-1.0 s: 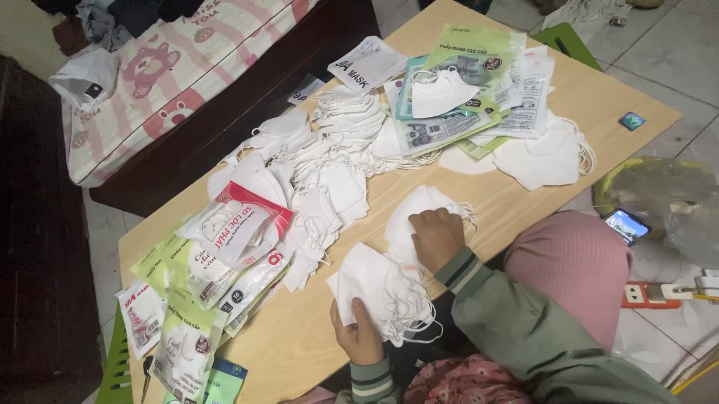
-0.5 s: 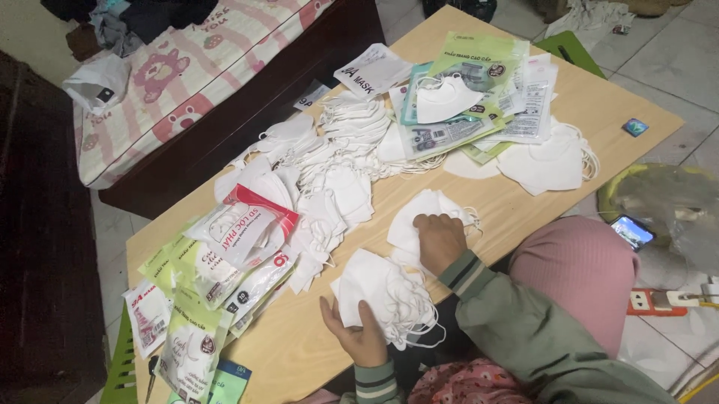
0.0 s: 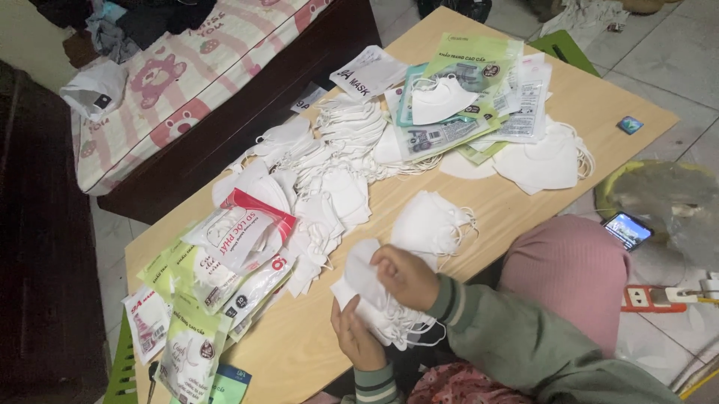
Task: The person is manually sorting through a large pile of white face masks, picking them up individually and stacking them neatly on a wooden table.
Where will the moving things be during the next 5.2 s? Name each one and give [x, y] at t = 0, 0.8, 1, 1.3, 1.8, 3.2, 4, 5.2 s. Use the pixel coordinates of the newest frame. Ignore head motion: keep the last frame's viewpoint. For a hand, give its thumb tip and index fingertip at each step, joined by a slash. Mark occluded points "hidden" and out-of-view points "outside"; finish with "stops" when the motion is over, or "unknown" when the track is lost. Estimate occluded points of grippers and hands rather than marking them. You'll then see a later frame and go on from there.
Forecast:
white face mask: [425, 222] [421, 222] [420, 222] [397, 241] [373, 280] hidden hidden hidden
white face mask: hidden hidden hidden hidden [429, 224] [378, 283] [384, 285] hidden
left hand: [352, 315]/[357, 300] [356, 307]/[350, 295] [358, 306]/[350, 295] [359, 307]/[326, 300] [359, 307]/[364, 303] stops
right hand: [377, 266]/[374, 265] [418, 242]/[411, 239] [415, 242]/[408, 236] [395, 253]/[395, 242] [372, 293]/[370, 288] [367, 303]/[360, 295] [414, 249]/[413, 244] [410, 252]/[413, 243]

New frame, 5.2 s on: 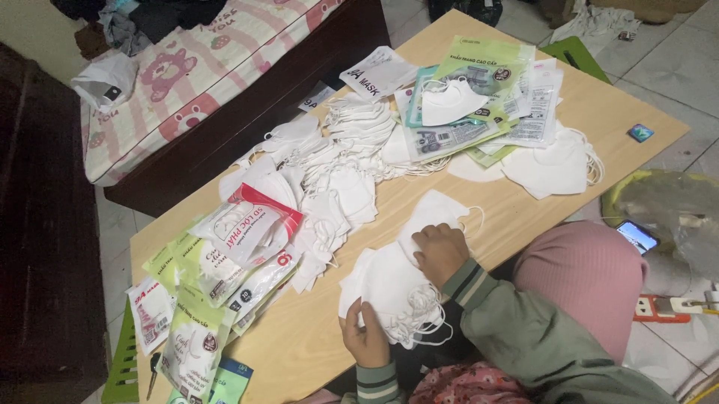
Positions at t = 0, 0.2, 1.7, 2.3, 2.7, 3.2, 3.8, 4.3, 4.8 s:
white face mask: [436, 220] [436, 220] [436, 220] [436, 220] [436, 220] [437, 217] [431, 214] [385, 265] [384, 273]
right hand: [416, 254]/[419, 244] [421, 249]/[422, 245] [418, 251]/[418, 242] [432, 244]/[420, 239] [428, 250]/[420, 248] [422, 244]/[427, 219] [428, 222]/[429, 213] [376, 289]/[370, 280] [387, 306]/[375, 284]

